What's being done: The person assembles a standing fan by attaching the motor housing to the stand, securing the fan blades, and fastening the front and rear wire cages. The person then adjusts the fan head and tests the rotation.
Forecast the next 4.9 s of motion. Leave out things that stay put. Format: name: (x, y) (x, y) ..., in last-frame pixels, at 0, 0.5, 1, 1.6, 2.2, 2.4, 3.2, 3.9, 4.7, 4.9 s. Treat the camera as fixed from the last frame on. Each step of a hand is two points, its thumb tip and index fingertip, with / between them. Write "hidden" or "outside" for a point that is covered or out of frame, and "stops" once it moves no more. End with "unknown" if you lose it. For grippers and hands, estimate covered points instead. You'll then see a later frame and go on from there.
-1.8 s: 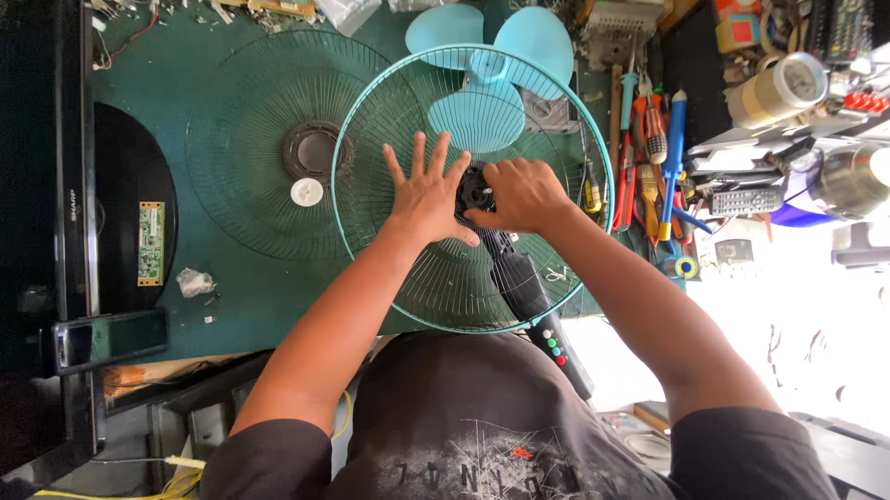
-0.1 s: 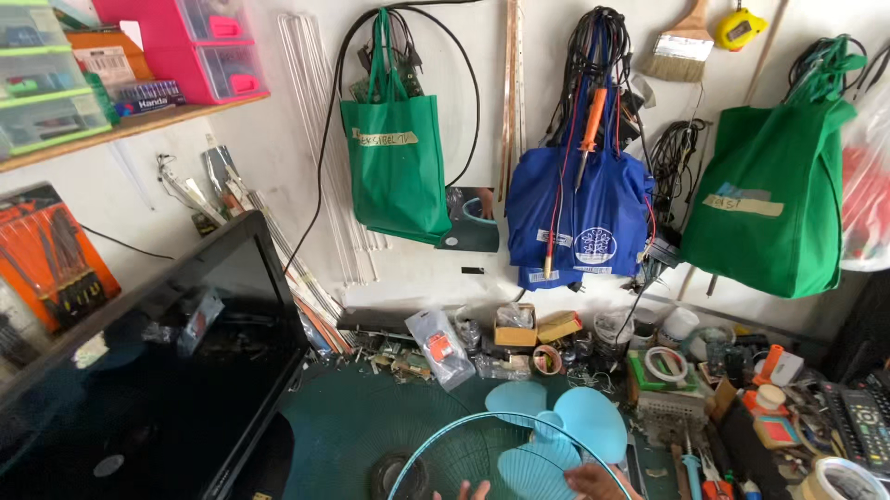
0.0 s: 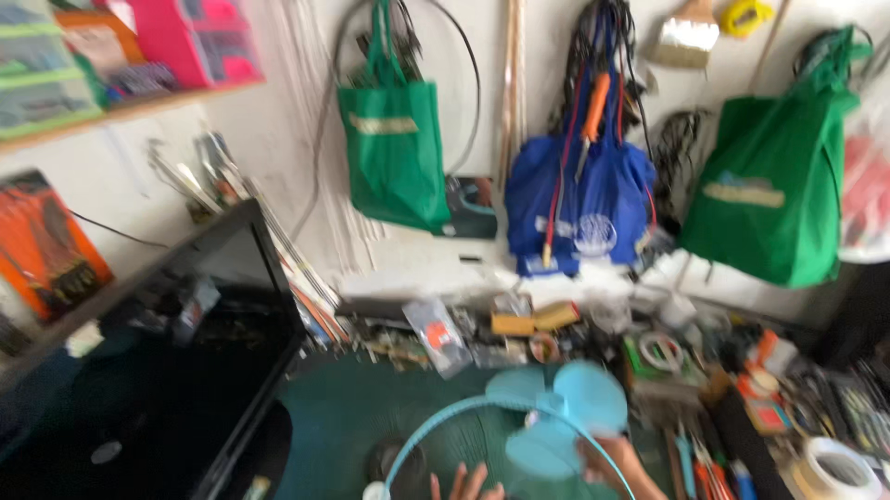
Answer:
light blue three-blade fan propeller: (551, 408) (706, 351) outside outside (626, 491) (621, 490) (609, 488) (590, 492) outside outside
black fan body with teal-rimmed rear cage: (503, 472) outside outside outside outside (505, 498) (497, 494) (493, 499) outside outside
left hand: (501, 485)/(501, 477) outside/(474, 471) outside outside outside outside outside/(480, 486) outside/(479, 483) outside outside
right hand: (591, 442)/(583, 449) (779, 452)/(787, 431) outside outside/(571, 486) outside/(622, 488) outside/(618, 488) outside/(608, 483) outside/(591, 466) outside/(526, 477) outside/(521, 487)

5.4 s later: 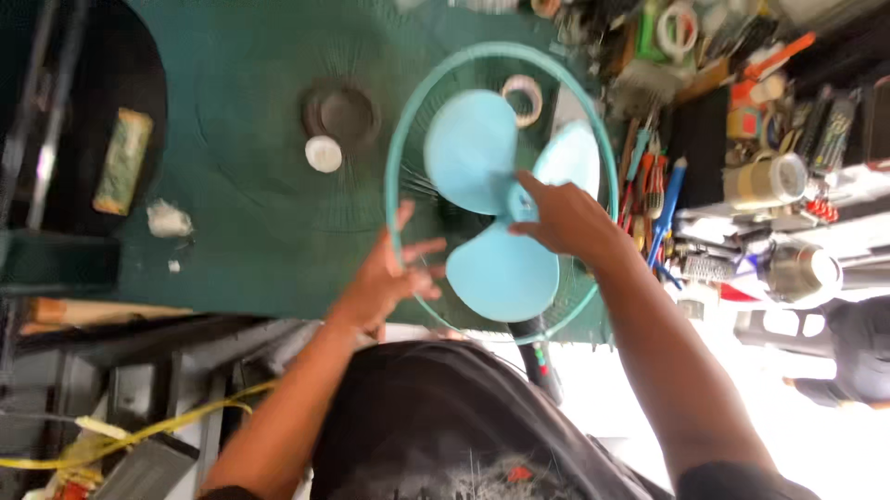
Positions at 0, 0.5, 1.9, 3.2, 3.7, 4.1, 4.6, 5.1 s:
light blue three-blade fan propeller: (519, 199) (540, 192) (700, 240) (550, 190) (540, 159) (542, 143) (614, 195) (662, 191)
black fan body with teal-rimmed rear cage: (498, 197) (511, 192) (654, 235) (487, 219) (487, 219) (487, 219) (501, 227) (507, 234)
left hand: (431, 277)/(408, 202) (539, 267)/(490, 177) (534, 279)/(564, 190) (466, 266)/(475, 230) (484, 251)/(509, 182) (487, 244)/(510, 167) (432, 306)/(395, 256) (449, 308)/(419, 238)
right hand: (511, 227)/(515, 172) (560, 218)/(567, 171) (688, 283)/(719, 290) (487, 253)/(501, 186) (497, 248)/(500, 199) (497, 239)/(502, 190) (517, 234)/(531, 174) (624, 268)/(602, 269)

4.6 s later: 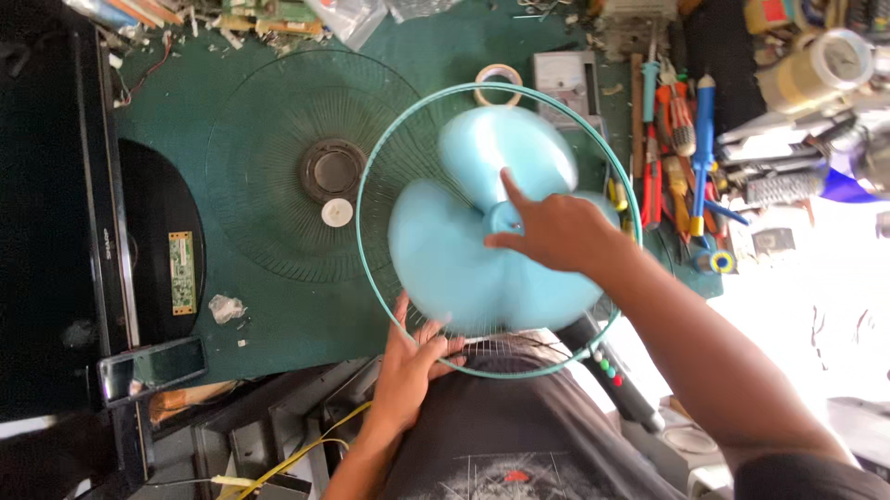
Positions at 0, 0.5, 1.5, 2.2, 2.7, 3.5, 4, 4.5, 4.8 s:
light blue three-blade fan propeller: (506, 222) (552, 204) (552, 204) (552, 204) (552, 204) (552, 204) (498, 199) stops
black fan body with teal-rimmed rear cage: (501, 231) (512, 233) (506, 176) (508, 173) (509, 174) (501, 191) stops
white round blade cap: (337, 212) (337, 212) (337, 212) (328, 204) (490, 216) (507, 193) (511, 201) (503, 202) (503, 200)
left hand: (438, 336)/(399, 293) (450, 336)/(408, 276) (426, 273)/(379, 228) (322, 203)/(320, 201) (468, 215)/(465, 204) (482, 196)/(470, 174) (437, 232)/(425, 187) (441, 222)/(425, 194) (443, 224)/(426, 195)
right hand: (498, 245)/(502, 177) (649, 232)/(630, 237) (643, 212)/(633, 203) (641, 226)/(633, 219) (633, 234)/(630, 223) (505, 209)/(521, 177) (512, 214)/(517, 186) (510, 217)/(496, 187) (513, 219)/(495, 190)

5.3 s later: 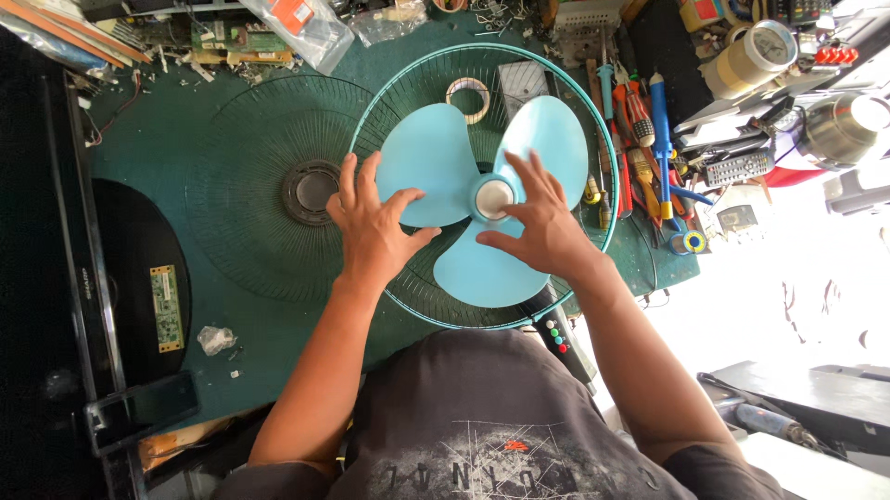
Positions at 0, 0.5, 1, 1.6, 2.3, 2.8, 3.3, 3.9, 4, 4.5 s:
light blue three-blade fan propeller: (491, 199) (495, 195) (511, 193) (505, 188) (501, 192) (480, 199) (485, 201) (491, 193) (494, 192) (497, 188)
left hand: (432, 230)/(414, 202) (436, 246)/(420, 211) (461, 270)/(453, 247) (450, 264)/(453, 245) (448, 264)/(454, 253) (420, 128)/(408, 139) (540, 113)/(554, 112) (390, 274)/(337, 254) (418, 304)/(368, 284) (439, 305)/(402, 281)
right hand: (475, 232)/(495, 212) (484, 205)/(508, 184) (497, 202)/(516, 176) (495, 200)/(505, 174) (490, 189)/(521, 204) (471, 205)/(505, 207) (469, 205)/(500, 205) (514, 199)/(497, 195) (499, 202)/(512, 194) (600, 282)/(599, 284)

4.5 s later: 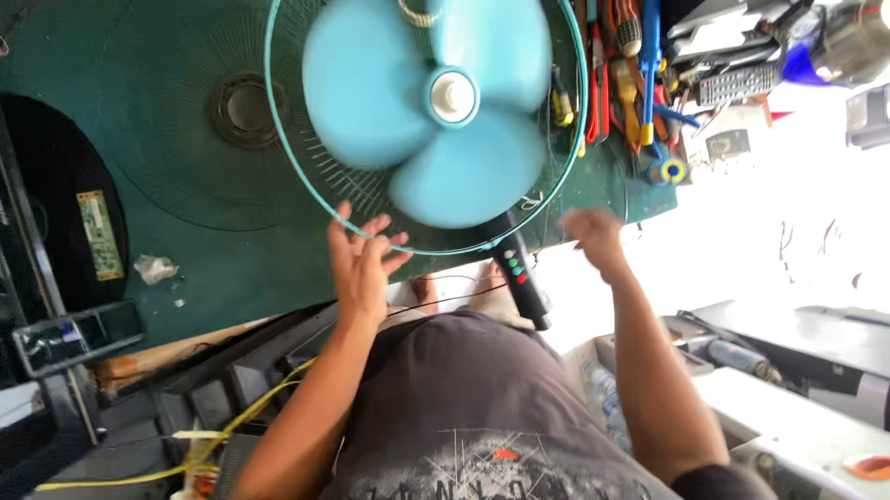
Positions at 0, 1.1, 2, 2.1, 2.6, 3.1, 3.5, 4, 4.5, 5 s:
black fan body with teal-rimmed rear cage: (431, 100) (461, 117) (431, 107) (434, 106) (418, 133) (404, 159) (390, 125) (402, 118) stops
long screwdriver with black and yellow handle: (560, 97) (560, 97) (588, 92) (617, 111) (543, 153) (488, 183) (571, 256) (555, 250) (561, 222) (554, 220)
left hand: (380, 237)/(343, 210) (434, 248)/(434, 253) (427, 247)/(411, 249) (426, 244)/(414, 247) unknown
right hand: (571, 215)/(572, 217) (486, 312)/(495, 268) (607, 97)/(594, 112) (628, 171)/(606, 174) unknown

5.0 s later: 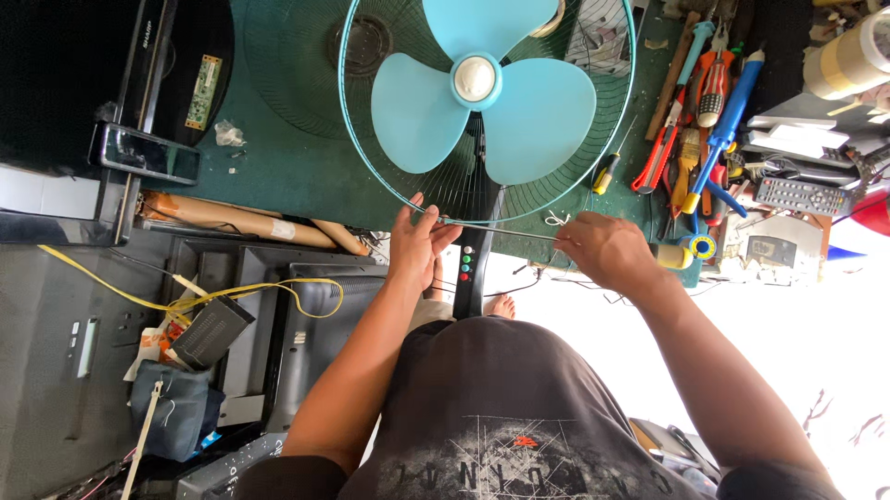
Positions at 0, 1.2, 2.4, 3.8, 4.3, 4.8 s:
black fan body with teal-rimmed rear cage: (484, 86) (482, 83) (488, 78) (507, 75) (490, 73) (479, 73)
long screwdriver with black and yellow handle: (577, 243) (608, 254) stops
black wire front cage: (362, 44) (362, 44) (362, 44) (362, 44) outside outside
left hand: (431, 208)/(418, 193) (437, 204)/(426, 211) (357, 93)/(356, 78) (311, 121)/(310, 141) (274, 90)/(242, 70) (230, 106)/(203, 54)
right hand: (558, 246)/(565, 239) (639, 157)/(650, 156) (635, 86)/(643, 73) (613, 139)/(629, 129) (591, 133)/(616, 121) (588, 126)/(613, 115)

